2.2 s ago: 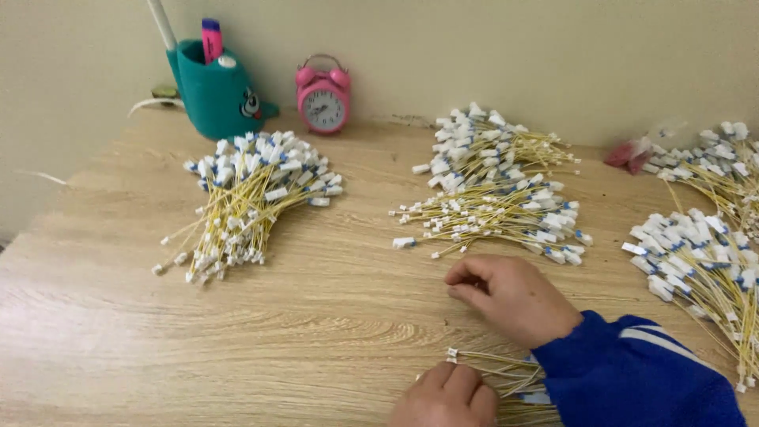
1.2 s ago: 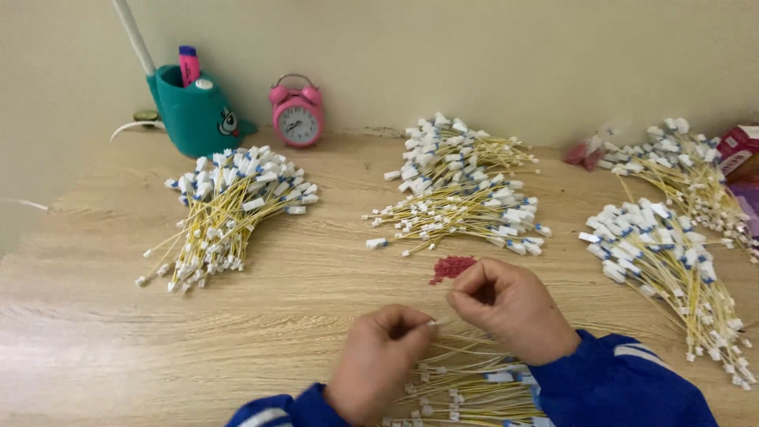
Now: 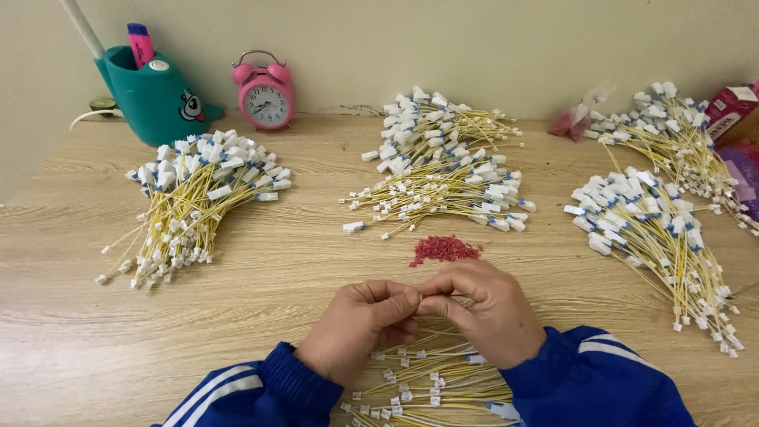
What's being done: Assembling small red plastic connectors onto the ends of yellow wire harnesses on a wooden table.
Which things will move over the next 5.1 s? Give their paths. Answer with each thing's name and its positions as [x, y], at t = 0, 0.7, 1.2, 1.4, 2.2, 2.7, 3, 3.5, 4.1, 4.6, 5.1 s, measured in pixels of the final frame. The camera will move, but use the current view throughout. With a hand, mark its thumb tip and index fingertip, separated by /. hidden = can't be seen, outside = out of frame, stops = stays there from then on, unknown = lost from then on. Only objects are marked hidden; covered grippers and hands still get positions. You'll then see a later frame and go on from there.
yellow wire harness with white plugs: [460, 304] [457, 307] [460, 302] [458, 302] [460, 305] [451, 318] [442, 322] stops
yellow wire harness with white plugs: [384, 219] [384, 219] [384, 219] [384, 219] [384, 219] [384, 219] [384, 219] [382, 220] [453, 147] [457, 162] [454, 185]
left hand: [416, 298]/[419, 304] [412, 300]/[417, 307] [411, 297]/[419, 302] [413, 299]/[418, 306] [415, 304]/[422, 305] [406, 315]/[409, 322] [409, 303]/[400, 320] [407, 300]/[407, 314] [401, 282]/[405, 282] [398, 287]/[402, 276] [393, 222]/[390, 200]
right hand: [420, 304]/[420, 294] [414, 310]/[419, 300] [421, 303]/[417, 297] [422, 304]/[418, 299] [425, 304]/[425, 305] [453, 272]/[446, 271] [468, 217]/[467, 212] [373, 222]/[372, 214] [460, 130]/[452, 132] [470, 147]/[462, 154] [469, 171]/[461, 172]

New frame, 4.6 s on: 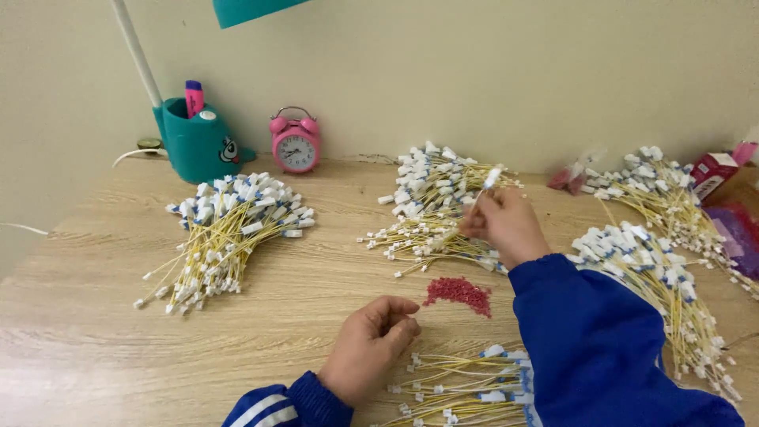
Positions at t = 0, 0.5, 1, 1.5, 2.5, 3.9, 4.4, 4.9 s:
yellow wire harness with white plugs: [470, 210] [470, 230] [487, 222] [490, 217] [467, 220] [466, 338] stops
left hand: [415, 324]/[418, 313] [410, 262]/[408, 241] [434, 244]/[433, 236] [441, 245]/[443, 240] [424, 240]/[425, 231] [423, 335]/[428, 331] stops
right hand: [481, 197]/[474, 203] [480, 218]/[472, 219] [490, 210]/[476, 214] [469, 224]/[467, 213] [443, 226]/[443, 217] [485, 356]/[476, 335] [499, 321]/[483, 312] [484, 318]/[491, 318]

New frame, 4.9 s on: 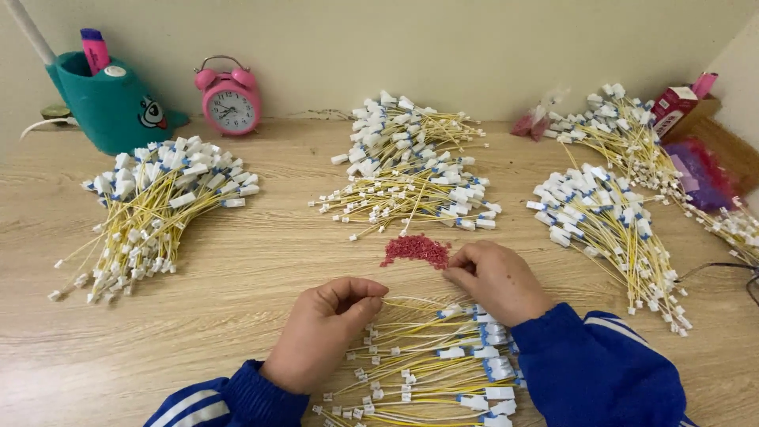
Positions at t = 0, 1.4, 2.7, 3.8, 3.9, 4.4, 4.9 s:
yellow wire harness with white plugs: [415, 300] [418, 291] [430, 296] [430, 312] [420, 313] [405, 321] [405, 321]
yellow wire harness with white plugs: [417, 206] [417, 206] [417, 206] [417, 206] [417, 206] [414, 200] [399, 216]
left hand: [378, 302]/[386, 296] [382, 292]/[381, 279] [382, 295]/[378, 276] [394, 320]/[394, 289] [396, 326]/[398, 299] [383, 308]/[386, 300] [365, 276]/[370, 262]
right hand: [445, 274]/[452, 273] [405, 295]/[397, 282] [389, 299]/[390, 296] [405, 322]/[400, 323] [426, 284]/[417, 286] [410, 212]/[408, 207] [404, 224]/[393, 215]

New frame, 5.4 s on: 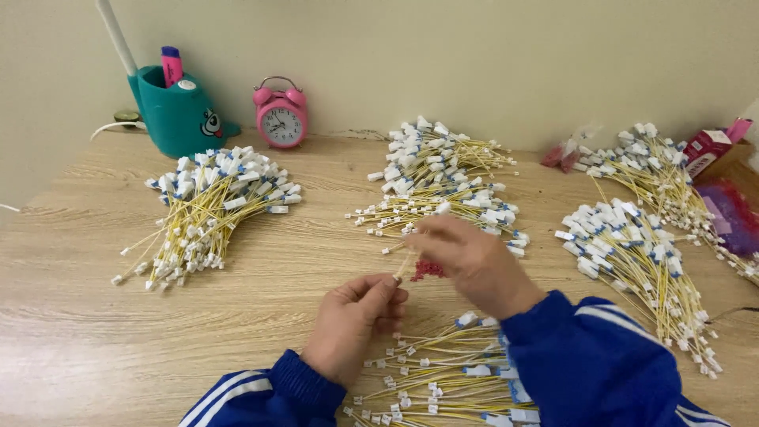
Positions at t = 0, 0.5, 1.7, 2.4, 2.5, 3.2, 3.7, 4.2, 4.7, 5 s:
yellow wire harness with white plugs: [413, 251] [433, 254] [428, 258] [429, 264] [432, 266] [445, 304] [450, 309] [457, 309] stops
left hand: [393, 281]/[397, 284] [394, 285]/[396, 290] [384, 283]/[380, 274] [379, 281]/[382, 272] [381, 284]/[387, 276] [409, 302]/[411, 296] [411, 301]/[411, 296] [412, 301]/[414, 298] [414, 302]/[410, 292] [414, 303]/[411, 292]
right hand: [439, 248]/[409, 236] [483, 266]/[480, 265] [478, 262]/[479, 266] [483, 258]/[479, 260] [485, 258]/[480, 264] [466, 280]/[462, 267] [459, 284]/[452, 282] [436, 304]/[427, 300] [432, 308]/[423, 301] [428, 311]/[419, 292]

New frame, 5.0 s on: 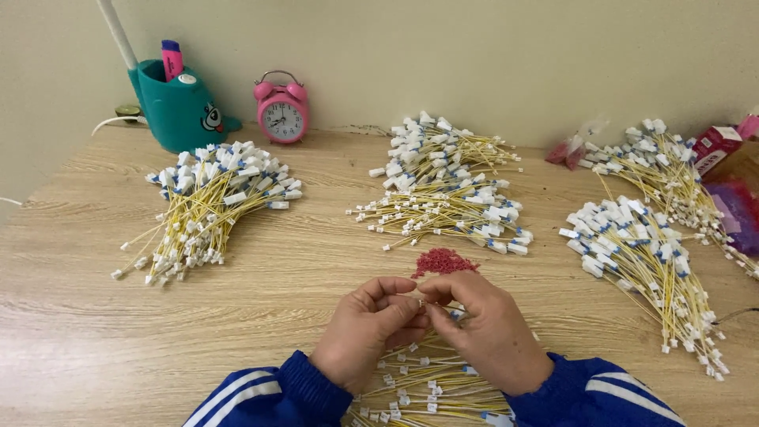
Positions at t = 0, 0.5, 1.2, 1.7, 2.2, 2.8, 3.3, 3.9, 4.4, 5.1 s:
yellow wire harness with white plugs: [455, 310] [454, 312] [457, 314] [460, 315] [454, 310] [458, 313] [460, 317] [427, 322] [427, 324] [442, 341]
yellow wire harness with white plugs: hidden hidden hidden hidden hidden hidden hidden [463, 232] [469, 237] [456, 282]
left hand: [414, 300]/[411, 289] [418, 306]/[415, 293] [421, 312]/[418, 299] [419, 312]/[417, 294] [409, 305]/[407, 285] [411, 308]/[409, 285] [420, 318]/[422, 297] [409, 307]/[415, 307] [410, 317]/[415, 327] [450, 351]/[452, 349]
right hand: [428, 308]/[418, 290] [428, 310]/[419, 294] [430, 316]/[414, 290] [427, 317]/[427, 316] [423, 310]/[416, 305] [425, 310]/[421, 309] [431, 319]/[422, 315] [460, 235]/[466, 239] [473, 244]/[475, 242] [485, 246]/[480, 241]

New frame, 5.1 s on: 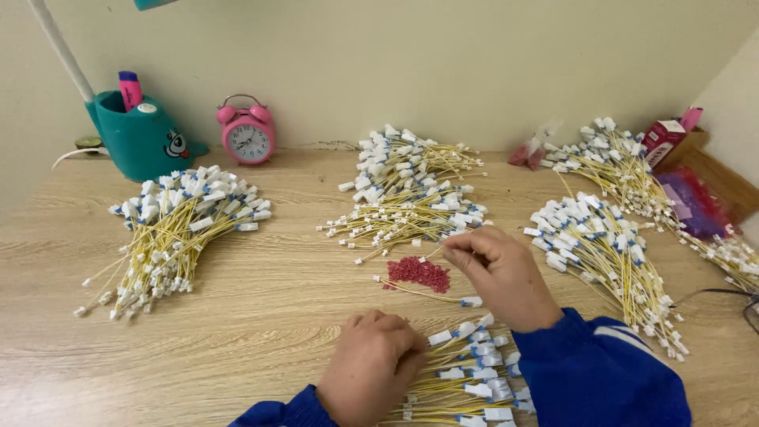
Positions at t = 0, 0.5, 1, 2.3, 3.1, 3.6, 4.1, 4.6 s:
yellow wire harness with white plugs: [415, 349] [420, 306] [414, 318] [414, 313] [415, 312] [428, 311] [432, 317] [429, 318]
left hand: [423, 358]/[425, 355] [387, 308]/[394, 301] [376, 302]/[381, 293] [377, 306]/[382, 299] [382, 308]/[387, 300] [387, 316]/[389, 307] [388, 312]/[391, 306] [382, 315]/[379, 300]
right hand: [447, 252]/[443, 248] [420, 309]/[416, 304] [407, 326]/[408, 321] [411, 318]/[422, 328] [412, 311]/[409, 311] [404, 312]/[404, 312] [401, 318]/[390, 292] [398, 321]/[388, 294]

